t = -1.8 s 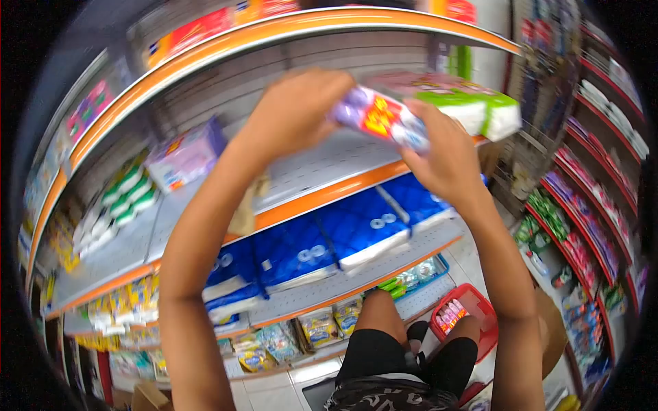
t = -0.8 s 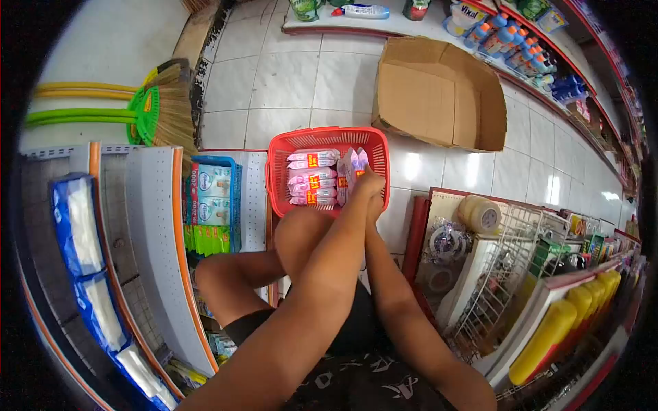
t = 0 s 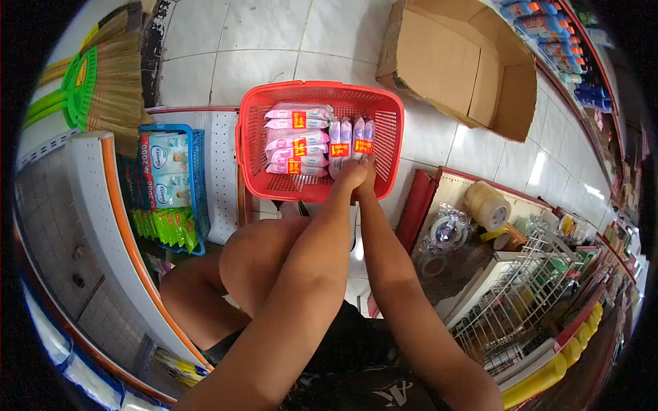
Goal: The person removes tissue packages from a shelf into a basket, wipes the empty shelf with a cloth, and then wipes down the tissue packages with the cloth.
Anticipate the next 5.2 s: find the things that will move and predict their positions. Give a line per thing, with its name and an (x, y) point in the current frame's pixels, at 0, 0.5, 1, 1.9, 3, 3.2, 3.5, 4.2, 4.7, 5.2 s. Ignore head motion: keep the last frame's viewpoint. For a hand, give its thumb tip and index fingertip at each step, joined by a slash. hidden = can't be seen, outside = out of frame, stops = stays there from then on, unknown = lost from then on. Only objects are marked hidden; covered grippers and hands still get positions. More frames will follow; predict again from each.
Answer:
purple baby wipes pack: outside outside outside outside outside (343, 223) (348, 124) (345, 116) (351, 111) (351, 111)
left hand: (368, 158)/(358, 154) (361, 145)/(356, 131) outside unknown
right hand: (355, 156)/(366, 157) (334, 189)/(329, 185) (224, 247)/(213, 241) unknown

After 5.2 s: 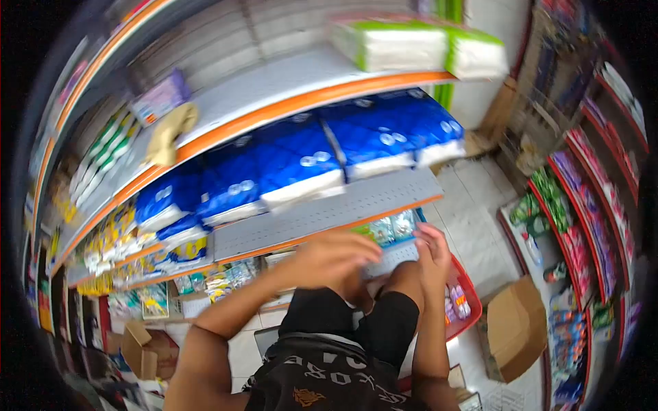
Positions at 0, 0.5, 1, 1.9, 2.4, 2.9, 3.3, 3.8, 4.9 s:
purple baby wipes pack: (160, 99) (156, 103) (164, 99) (482, 196) (476, 309) (441, 310) (445, 311) (445, 311) hidden
left hand: (365, 263)/(375, 259) (149, 90)/(151, 78) (153, 115)/(154, 89) (456, 201)/(509, 171) (464, 312)/(480, 302) (434, 326)/(438, 315) (445, 329)/(446, 325) (432, 171)/(447, 159) (388, 52)/(389, 45)
right hand: (418, 241)/(421, 228) (159, 98)/(160, 84) (172, 103)/(167, 77) (507, 227)/(525, 197) (473, 323)/(486, 310) (440, 323)/(448, 314) (447, 316)/(450, 313) (424, 271)/(437, 261) (439, 33)/(442, 57)

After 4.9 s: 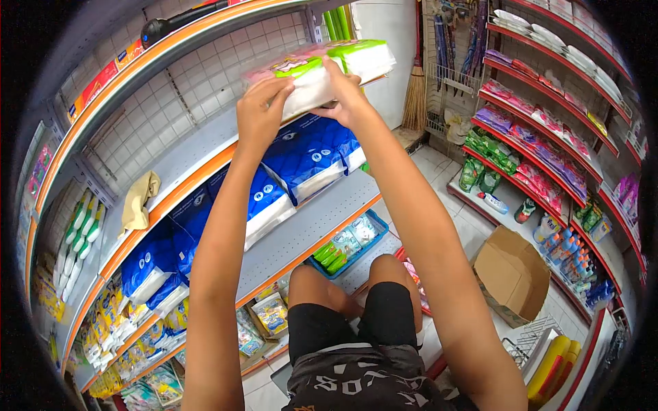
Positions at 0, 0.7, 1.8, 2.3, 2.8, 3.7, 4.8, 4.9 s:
pink and green tissue package: (298, 84) (359, 125) (431, 282) (430, 281) (430, 287) (430, 287) hidden hidden
pink and green tissue package: (362, 60) (362, 60) (362, 60) (362, 60) (362, 60) (369, 88) (436, 281) (437, 278)
left hand: (290, 87)/(290, 81) (296, 69)/(293, 77) (412, 282)/(406, 278) (428, 238)/(434, 234) (320, 92)/(316, 87) (308, 51)/(308, 60) (416, 260)/(415, 253) (420, 263)/(420, 258)
right hand: (325, 58)/(335, 74) (435, 140)/(414, 134) (444, 297)/(449, 296) (440, 301)/(454, 294) (369, 55)/(383, 75) (433, 116)/(423, 109) (445, 302)/(462, 294) (445, 300)/(460, 294)

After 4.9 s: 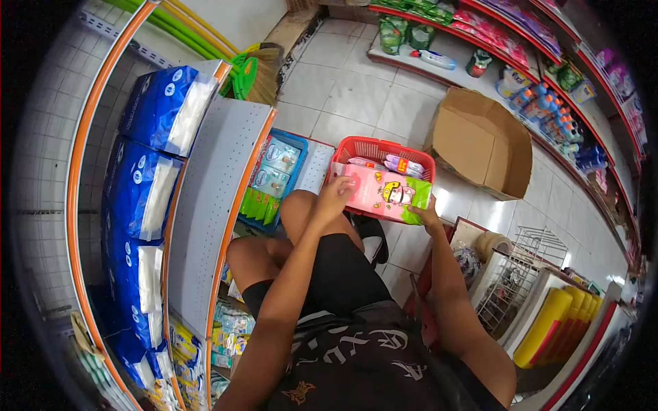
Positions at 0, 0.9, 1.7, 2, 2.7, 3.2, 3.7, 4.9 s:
pink and green tissue package: (385, 193) (367, 212) stops
yellow cloth: (84, 341) (84, 341) (84, 341) (84, 341) (84, 341) (84, 341) (89, 225) (75, 202)
left hand: (352, 189)/(351, 181) outside outside outside outside unknown
right hand: (408, 207)/(425, 190) (393, 241)/(415, 231) (385, 238)/(398, 225) (386, 235)/(394, 222) (355, 208)/(354, 192) (85, 357)/(68, 346) (67, 207)/(60, 215) (71, 189)/(63, 192)

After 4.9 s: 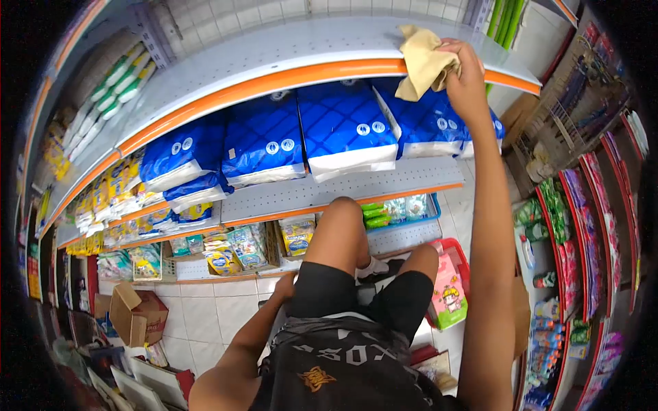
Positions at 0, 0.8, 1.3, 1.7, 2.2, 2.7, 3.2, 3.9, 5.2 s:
yellow cloth: (425, 62) (426, 57) (278, 36) (134, 108) (441, 26) hidden hidden hidden hidden
left hand: (301, 282)/(298, 274) (260, 299)/(262, 298) (234, 282)/(240, 278) (204, 249)/(211, 241) (109, 178)/(123, 177) (137, 102)/(139, 101) (137, 103)/(138, 101) (126, 112)/(130, 96) (129, 115)/(141, 100)
right hand: (444, 62)/(441, 50) (432, 59)/(435, 43) (274, 41)/(285, 27) (128, 130)/(141, 113) (431, 26)/(441, 36) (293, 23)/(298, 24) (265, 40)/(275, 36) (350, 24)/(358, 25) (501, 51)/(505, 50)

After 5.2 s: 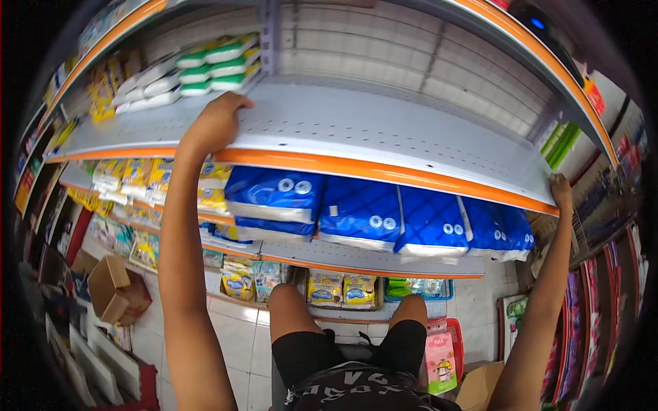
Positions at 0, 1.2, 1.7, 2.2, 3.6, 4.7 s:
yellow cloth: hidden (494, 165) hidden hidden hidden (560, 200)
left hand: (230, 112)/(249, 103) (210, 103)/(217, 98) (214, 101)/(219, 96) (231, 100)/(230, 93) (227, 104)/(228, 97) (219, 104)/(221, 97)
right hand: (551, 176)/(554, 174) (491, 166)/(482, 159) (558, 183)/(560, 184) (448, 107)/(453, 107) (444, 116)/(447, 116) (560, 203)/(561, 198)

